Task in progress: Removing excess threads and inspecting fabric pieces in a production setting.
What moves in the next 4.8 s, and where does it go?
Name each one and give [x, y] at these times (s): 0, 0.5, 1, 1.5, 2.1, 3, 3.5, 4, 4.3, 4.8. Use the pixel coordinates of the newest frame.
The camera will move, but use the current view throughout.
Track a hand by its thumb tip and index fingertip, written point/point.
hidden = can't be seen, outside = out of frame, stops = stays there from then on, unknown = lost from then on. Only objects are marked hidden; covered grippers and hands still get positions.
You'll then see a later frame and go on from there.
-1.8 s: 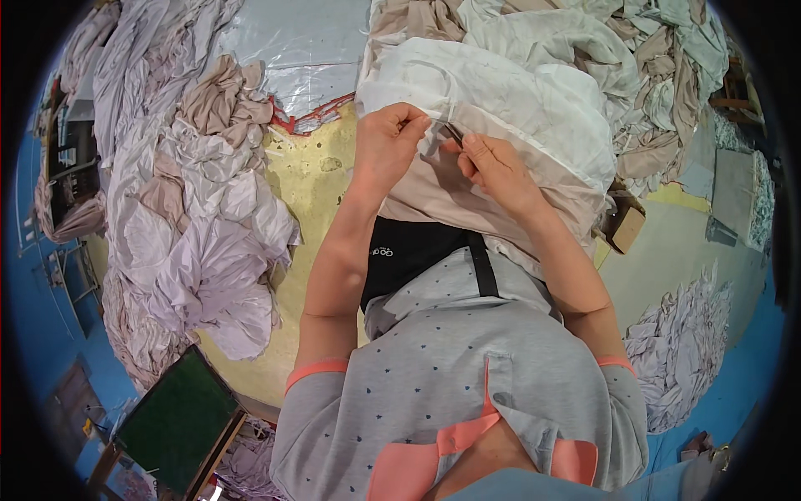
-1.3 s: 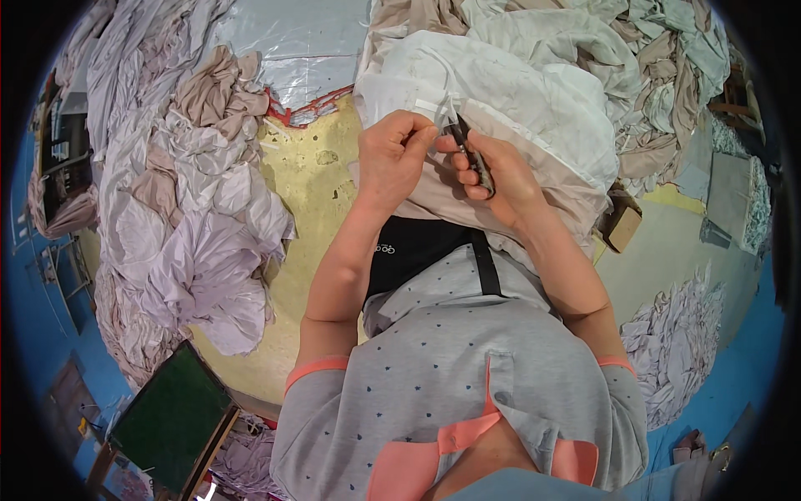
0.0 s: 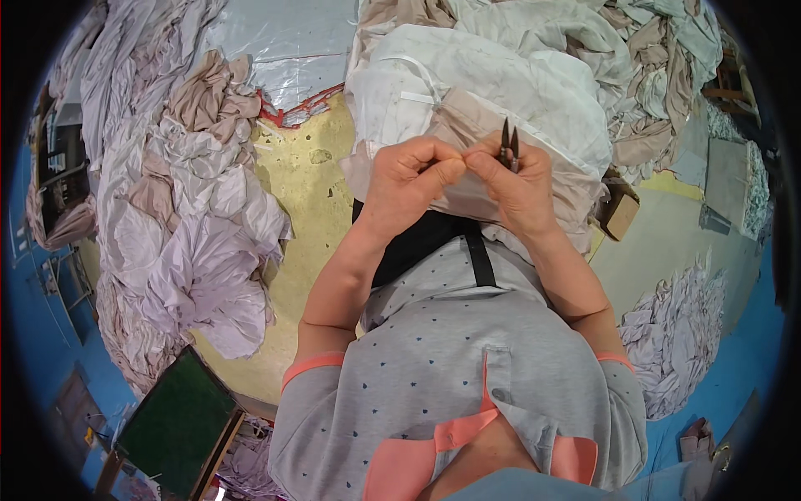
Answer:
beige and white fabric piece: [488, 119] [488, 119] [492, 139] [502, 129] [475, 128] [460, 122] [452, 128] [444, 125] [442, 132] [455, 150]
black thread snips: [509, 147] [699, 230] [619, 187] [448, 137] [473, 111] [411, 147] [469, 105] [517, 107] [667, 184] [623, 154]
left hand: [460, 168]/[460, 170] [404, 158]/[394, 143] [431, 140]/[416, 133] [381, 139]/[378, 145] [406, 159]/[397, 161] [399, 175]/[408, 155] [405, 171]/[406, 148] [424, 176]/[432, 152] [426, 177]/[427, 167] [393, 174]/[399, 169]
right hand: [469, 162]/[468, 150] [685, 217]/[683, 221] [676, 210]/[681, 206] [445, 149]/[445, 131] [460, 116]/[465, 114] [413, 148]/[417, 140] [449, 113]/[450, 119] [500, 105]/[498, 104] [661, 176]/[656, 184] [647, 164]/[646, 137]

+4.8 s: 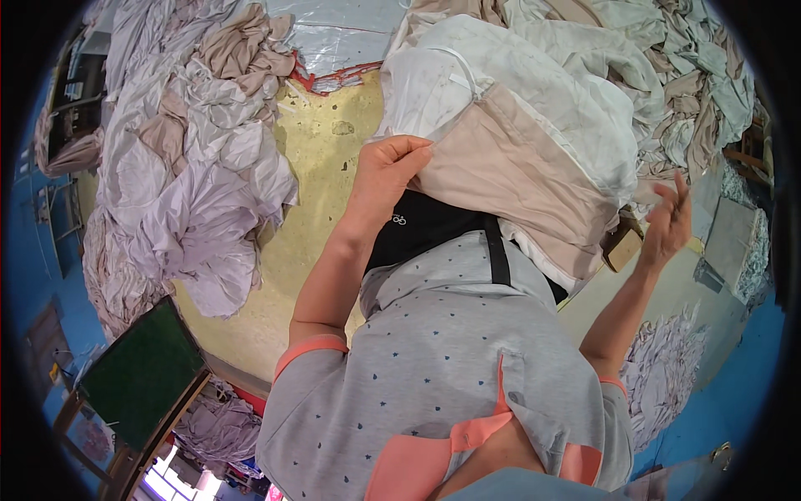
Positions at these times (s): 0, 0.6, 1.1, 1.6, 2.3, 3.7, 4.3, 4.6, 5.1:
beige and white fabric piece: [513, 135] [509, 143] [528, 124] [528, 118] [515, 111] [508, 114] [491, 114] [514, 116] [530, 116]
black thread snips: [645, 187] [558, 113] [664, 117] [652, 108] [462, 103] [454, 109] [540, 110] [664, 212] [645, 151]
left hand: [428, 153]/[434, 150] [417, 151]/[419, 146] [390, 123]/[389, 123] [365, 124]/[364, 128] unknown
right hand: [664, 201]/[669, 177] [533, 119]/[536, 124] [646, 122]/[644, 123] [639, 101]/[642, 100] [459, 108]/[470, 104] [449, 117]/[454, 104] [526, 105]/[530, 101] [653, 204]/[651, 206] [570, 184]/[579, 152]

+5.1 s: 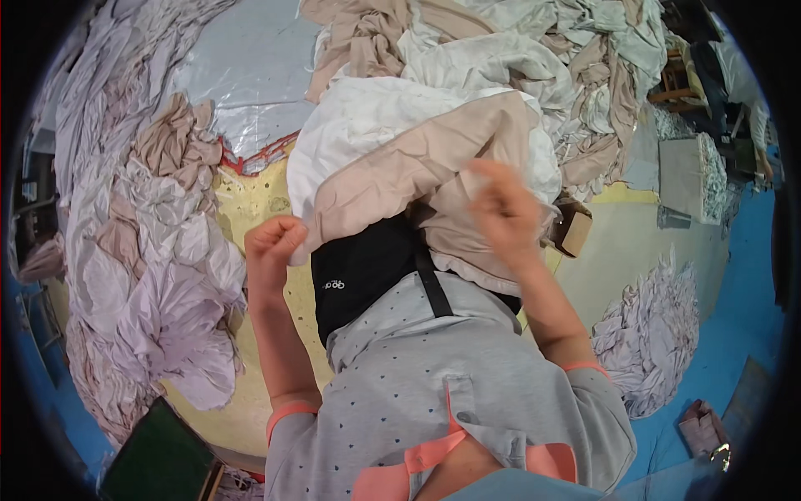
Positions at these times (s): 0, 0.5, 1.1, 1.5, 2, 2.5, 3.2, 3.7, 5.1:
beige and white fabric piece: [432, 153] [428, 157] [434, 158] [431, 159] [429, 159] [429, 160] [435, 151] [444, 152] [502, 206]
black thread snips: [555, 140] [500, 89] [487, 119] [450, 119] [454, 121] [438, 127] [588, 157] [607, 214] [763, 340]
left hand: [300, 227]/[303, 227] [291, 231]/[287, 230] [420, 129]/[417, 120] [428, 140]/[433, 132] [429, 141]/[434, 133] [424, 142]/[431, 131] [426, 135]/[433, 128] [400, 157]/[402, 142] [342, 163]/[341, 153]
right hand: [485, 202]/[482, 171] [483, 102]/[491, 76] [477, 123]/[486, 100] [444, 127]/[446, 115] [447, 124]/[451, 123] [441, 133]/[441, 121] [575, 154]/[572, 159] [602, 220]/[612, 201] [756, 309]/[761, 284]

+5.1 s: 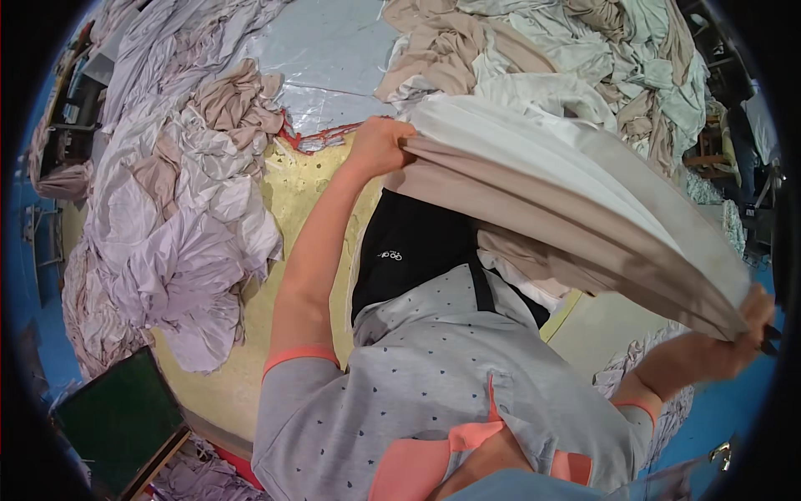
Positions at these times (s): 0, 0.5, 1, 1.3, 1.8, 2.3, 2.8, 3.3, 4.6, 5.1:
beige and white fabric piece: [557, 200] [570, 89] [539, 144] [523, 173] [508, 177] [503, 167] [504, 169] [495, 178] [503, 169] [505, 171]
black thread snips: hidden [726, 251] [697, 214] [685, 201] [656, 196] [589, 174] [584, 172] [619, 236] [586, 172] [602, 186]

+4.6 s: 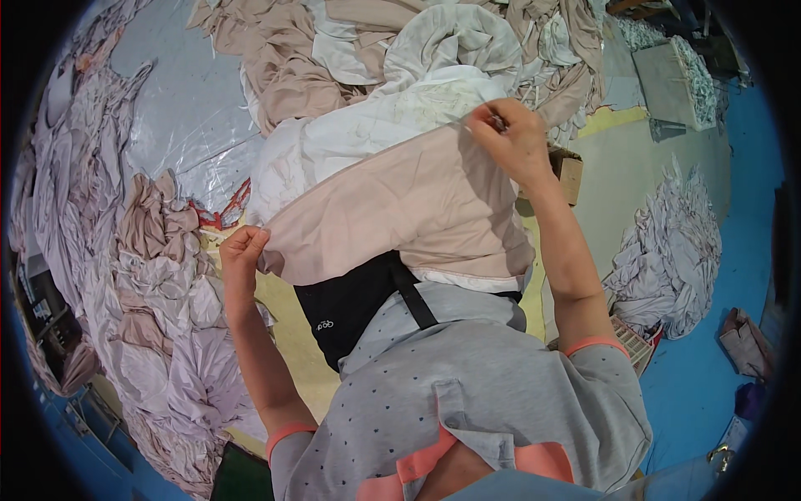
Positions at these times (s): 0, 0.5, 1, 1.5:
beige and white fabric piece: [394, 175] [399, 173] [370, 181] [354, 192]
black thread snips: [497, 119] [527, 119] [523, 129] [405, 153]
left hand: [265, 230]/[266, 240] [267, 229]/[268, 240] [268, 233]/[270, 238] [279, 244]/[277, 242]
right hand: [478, 122]/[485, 116] [509, 120]/[514, 121] [527, 129]/[522, 119] [391, 168]/[393, 156]

